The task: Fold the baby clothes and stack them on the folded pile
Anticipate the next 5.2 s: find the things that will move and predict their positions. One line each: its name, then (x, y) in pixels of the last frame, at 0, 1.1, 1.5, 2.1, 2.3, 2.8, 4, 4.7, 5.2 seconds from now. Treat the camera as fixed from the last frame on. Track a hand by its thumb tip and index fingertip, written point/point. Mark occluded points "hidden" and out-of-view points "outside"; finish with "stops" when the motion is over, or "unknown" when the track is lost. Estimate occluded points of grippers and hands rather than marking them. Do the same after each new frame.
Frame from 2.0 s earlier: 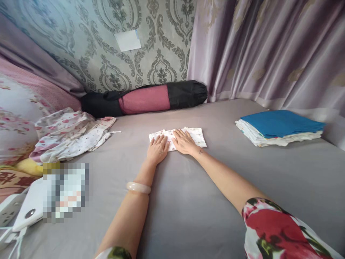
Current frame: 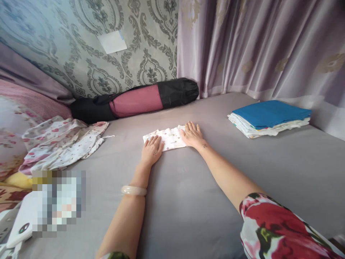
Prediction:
white baby top with small colorful print: (170, 139) (171, 139) (172, 139) (172, 139) (172, 139) (170, 137) (173, 133) (175, 147) (173, 145)
left hand: (162, 143)/(162, 137) (152, 135)/(155, 135) unknown
right hand: (182, 130)/(186, 124) (189, 130)/(185, 128) (185, 131)/(188, 128) (184, 131)/(187, 127) (189, 131)/(188, 128) (189, 126)/(189, 124) (198, 126)/(193, 125) (202, 145)/(196, 149) (176, 146)/(172, 138)

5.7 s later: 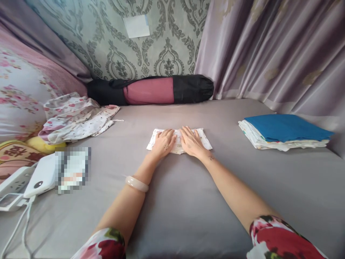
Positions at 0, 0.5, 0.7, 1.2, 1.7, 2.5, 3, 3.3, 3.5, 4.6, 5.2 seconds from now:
left hand: (176, 138)/(177, 132) (177, 141)/(178, 133) (176, 139)/(177, 132) (174, 139)/(173, 133) (176, 139)/(172, 132) (170, 138)/(166, 132) (165, 137)/(163, 131) (165, 138)/(163, 132) (164, 137)/(162, 132) (166, 136)/(164, 130) (172, 140)/(171, 133)
right hand: (181, 138)/(178, 130) (180, 140)/(178, 131) (179, 139)/(177, 131) (177, 141)/(175, 133) (181, 139)/(180, 131) (184, 138)/(186, 131) (189, 136)/(192, 129) (189, 137)/(193, 130) (191, 136)/(193, 130) stops

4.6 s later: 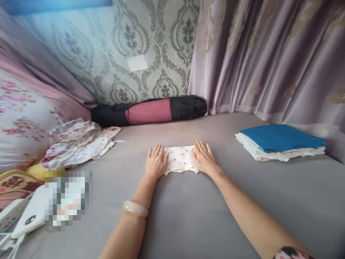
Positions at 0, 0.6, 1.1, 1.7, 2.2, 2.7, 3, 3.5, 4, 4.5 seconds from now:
left hand: (166, 154)/(164, 148) (172, 158)/(171, 150) (176, 164)/(175, 154) (168, 155)/(171, 156) (153, 154)/(156, 151) (152, 154)/(155, 152) (149, 154)/(152, 151) (143, 155)/(146, 151) (139, 155)/(142, 151) (149, 152)/(151, 148)
right hand: (193, 152)/(195, 144) (191, 152)/(194, 145) (188, 151)/(191, 145) (179, 155)/(180, 148) (174, 153)/(175, 147) (168, 156)/(171, 148) (160, 155)/(165, 147) (159, 157)/(164, 148) (150, 157)/(154, 149) (160, 154)/(162, 146)

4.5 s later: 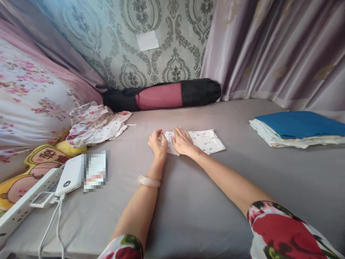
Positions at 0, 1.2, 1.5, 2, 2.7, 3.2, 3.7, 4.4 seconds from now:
left hand: (161, 135)/(163, 132) (190, 140)/(189, 134) (189, 139)/(189, 133) (187, 138)/(187, 134) (185, 138)/(181, 132) (188, 141)/(183, 134) (183, 140)/(178, 134) (177, 138)/(171, 132)
right hand: (173, 137)/(174, 130) (193, 139)/(191, 133) (193, 138)/(191, 132) (191, 139)/(190, 133) (191, 139)/(190, 131) (194, 138)/(193, 132) (197, 138)/(196, 133) (203, 134)/(203, 130)

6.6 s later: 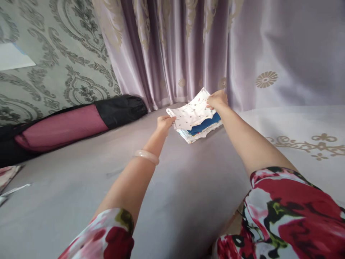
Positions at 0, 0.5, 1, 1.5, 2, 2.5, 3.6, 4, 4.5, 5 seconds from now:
white baby top with small colorful print: (191, 113) (197, 114) (198, 117) (197, 119) stops
left hand: (177, 118)/(174, 121) (186, 121)/(184, 122) (184, 126)/(184, 128) (126, 153)/(124, 151) (104, 170)/(101, 164) (105, 169)/(102, 163) (105, 166)/(104, 162) (62, 173)/(69, 170) outside unknown

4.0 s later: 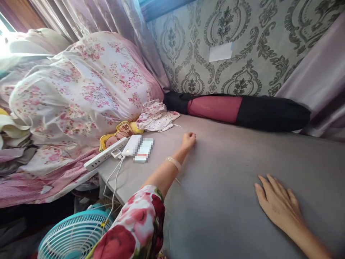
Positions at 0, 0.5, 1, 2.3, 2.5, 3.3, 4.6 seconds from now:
white baby wrap shirt with ties and cartoon print: (163, 123) (163, 123) hidden (218, 141) (226, 157) (234, 173) (239, 157)
left hand: (196, 135)/(197, 135) (157, 126)/(154, 126) unknown
right hand: (258, 187)/(259, 178) (258, 187)/(259, 178) (258, 187)/(259, 178) (262, 186)/(258, 174) (276, 187)/(267, 175) (274, 186)/(265, 177) (307, 150)/(293, 152)

